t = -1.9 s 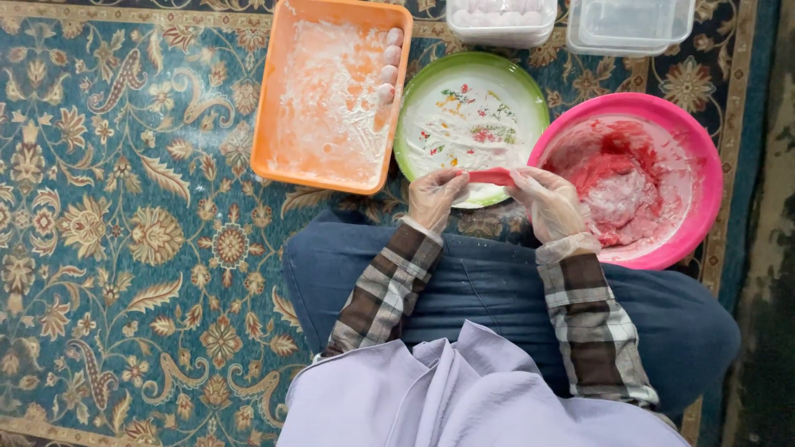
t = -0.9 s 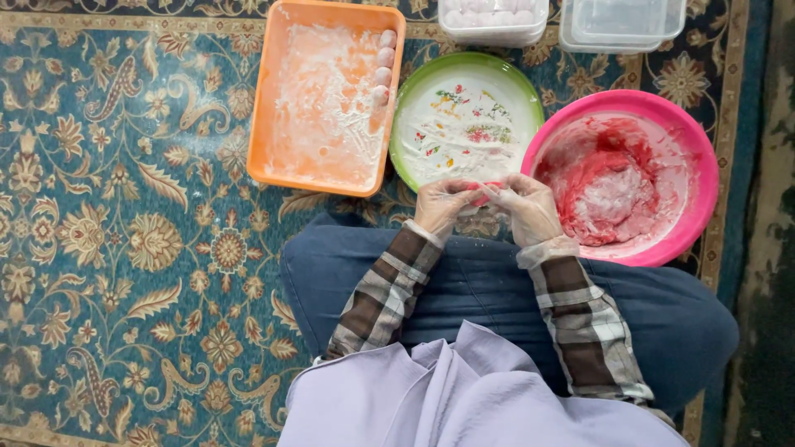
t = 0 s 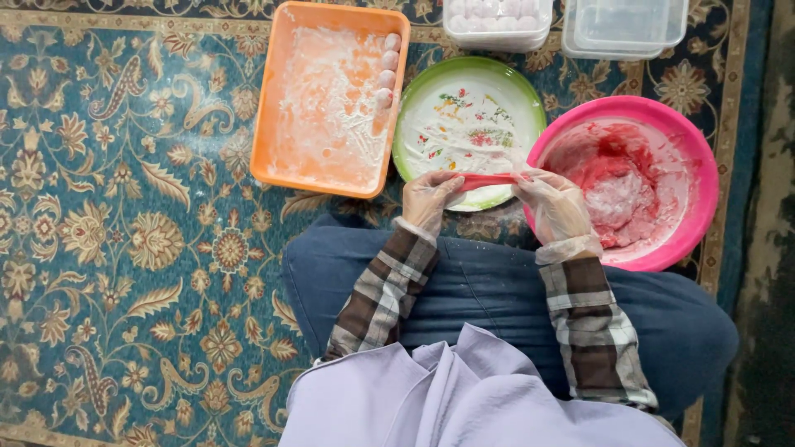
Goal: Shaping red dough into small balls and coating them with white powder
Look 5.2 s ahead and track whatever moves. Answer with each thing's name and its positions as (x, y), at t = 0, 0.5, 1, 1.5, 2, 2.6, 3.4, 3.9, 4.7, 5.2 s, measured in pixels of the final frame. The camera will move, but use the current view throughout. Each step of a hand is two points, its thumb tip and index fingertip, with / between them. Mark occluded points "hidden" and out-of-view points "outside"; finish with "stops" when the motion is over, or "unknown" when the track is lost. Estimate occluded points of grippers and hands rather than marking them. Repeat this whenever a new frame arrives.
small red dough piece: (486, 180) (465, 177) (502, 196) hidden hidden hidden (458, 195) hidden hidden hidden
left hand: (463, 178)/(455, 172) (478, 182)/(463, 169) (495, 196)/(494, 182) (469, 186)/(493, 160) (430, 211)/(453, 156) (417, 176)/(452, 156) (423, 173)/(455, 153) (425, 174)/(458, 155) (464, 186)/(472, 160) (445, 176)/(465, 172)
right hand: (516, 181)/(522, 177) (507, 184)/(477, 177) (514, 158)/(496, 150) (445, 221)/(463, 174) (426, 210)/(449, 151) (425, 251)/(439, 198) (451, 208)/(457, 169) (432, 254)/(440, 205) (473, 192)/(482, 158) (462, 212)/(458, 176)

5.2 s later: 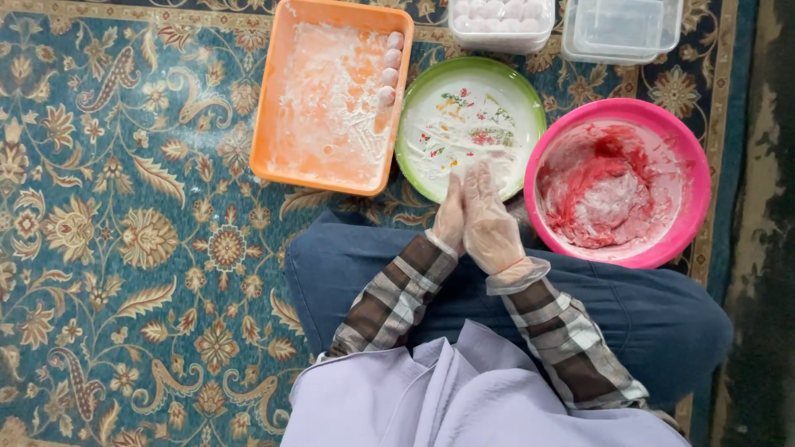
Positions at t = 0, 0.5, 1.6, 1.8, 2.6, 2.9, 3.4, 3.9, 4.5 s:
small red dough piece: hidden (475, 222) (463, 195) (461, 190) hidden hidden hidden hidden hidden
left hand: (451, 172)/(470, 169) (431, 168)/(487, 161) (425, 169)/(479, 157) (426, 172)/(476, 158) (446, 168)/(479, 153) (444, 179)/(476, 164) (431, 169)/(469, 152) (441, 172)/(480, 157) (427, 166)/(467, 150)
right hand: (469, 207)/(467, 171) (476, 237)/(477, 196) (434, 241)/(442, 187) (444, 214)/(462, 154) (426, 252)/(447, 181) (447, 206)/(476, 142) (432, 274)/(449, 205) (439, 213)/(460, 150) (443, 261)/(463, 198)

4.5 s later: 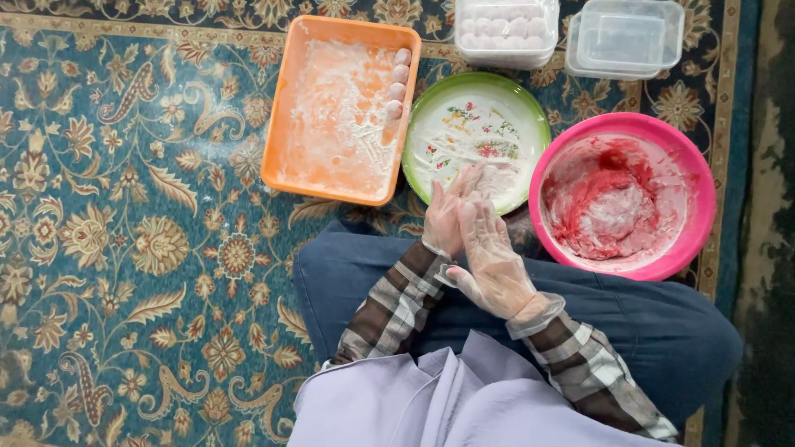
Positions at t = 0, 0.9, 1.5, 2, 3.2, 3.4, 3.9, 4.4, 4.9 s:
small red dough piece: hidden (477, 201) (478, 200) (479, 199) (471, 202) (470, 203) (469, 205) (469, 207) (465, 187)
left hand: (432, 179)/(471, 163) (443, 180)/(478, 163) (442, 185)/(480, 168) (441, 182)/(483, 166) (437, 179)/(474, 166) (430, 178)/(464, 162) (441, 184)/(478, 168) (451, 181)/(473, 174) (461, 185)/(456, 167)
right hand: (446, 271)/(467, 210) (463, 218)/(483, 171) (437, 258)/(448, 205) (463, 217)/(487, 163) (455, 232)/(476, 178) (443, 264)/(458, 206) (446, 227)/(457, 174) (468, 238)/(475, 194) (485, 226)/(482, 205)

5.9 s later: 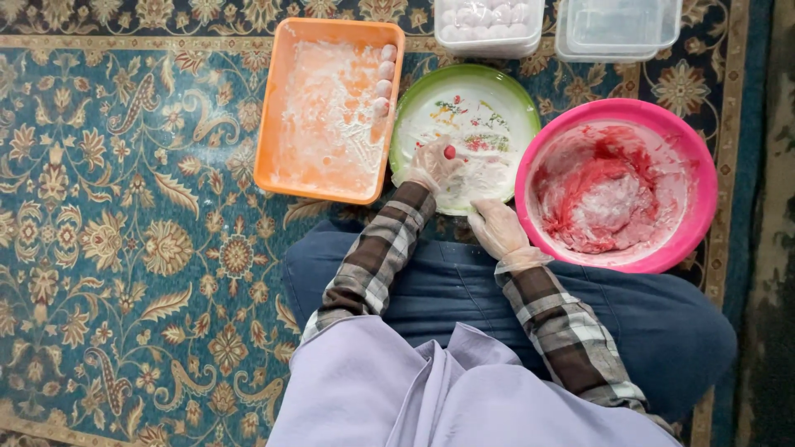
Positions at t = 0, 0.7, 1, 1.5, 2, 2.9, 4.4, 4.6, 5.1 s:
small red dough piece: (450, 151) (454, 155) (454, 155) (456, 156) (453, 160) (448, 168) stops
left hand: (461, 165)/(450, 153) (440, 178)/(431, 141) (448, 180)/(449, 177) (451, 149)/(453, 145) (456, 160)/(451, 155) (447, 173)/(444, 159) (446, 175)/(448, 162) (448, 169)/(450, 165) (454, 177)/(449, 172)

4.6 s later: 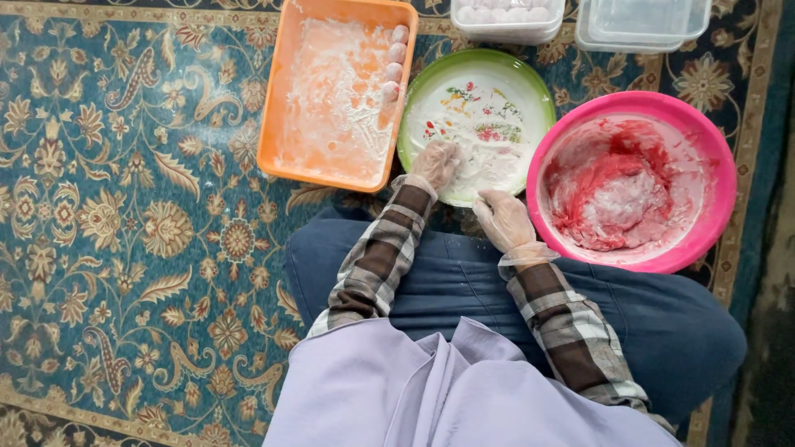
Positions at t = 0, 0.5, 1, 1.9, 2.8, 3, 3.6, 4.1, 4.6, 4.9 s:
small red dough piece: (455, 155) (456, 155) (446, 155) (453, 157) (450, 155) (451, 156) (453, 156) (458, 150) (383, 111) (364, 114)
left hand: (458, 161)/(459, 156) (463, 168)/(459, 163) (449, 154)/(449, 150) (455, 165)/(453, 158) (451, 164)/(448, 158) (457, 166)/(455, 159) (458, 155)/(451, 152) (463, 154)/(457, 148) (402, 104)/(399, 94) (391, 114)/(386, 115)

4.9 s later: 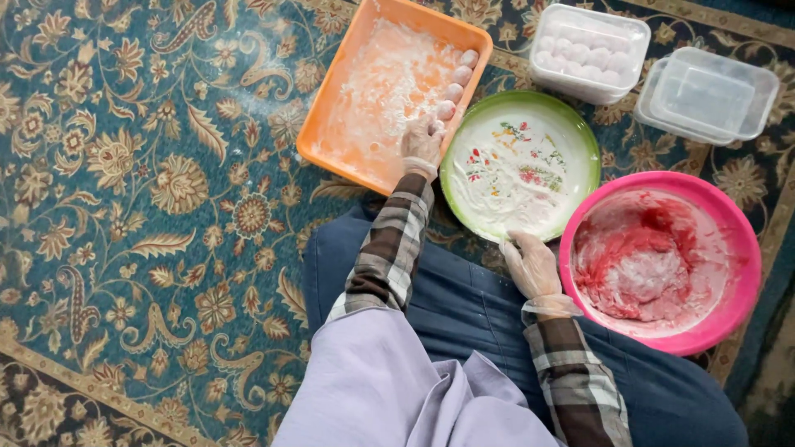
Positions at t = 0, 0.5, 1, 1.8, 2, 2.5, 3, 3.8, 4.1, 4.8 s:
small red dough piece: (437, 125) (436, 118) (440, 115) (544, 142) stops
left hand: (446, 130)/(442, 130) (445, 120)/(443, 119) (446, 121)/(445, 123) (503, 192)/(509, 173) (540, 207)/(551, 186) (630, 250)/(641, 227) (602, 243)/(619, 218) (596, 243)/(616, 216) (605, 237)/(617, 214) (647, 224)/(635, 218)
right hand: (505, 243)/(508, 232) (504, 240)/(506, 229) (504, 240)/(507, 229) (647, 218)/(639, 204) (645, 228)/(645, 209) (597, 237)/(599, 233) (599, 240)/(598, 241) (595, 258)/(590, 252) (603, 248)/(599, 243) (600, 269)/(594, 254)

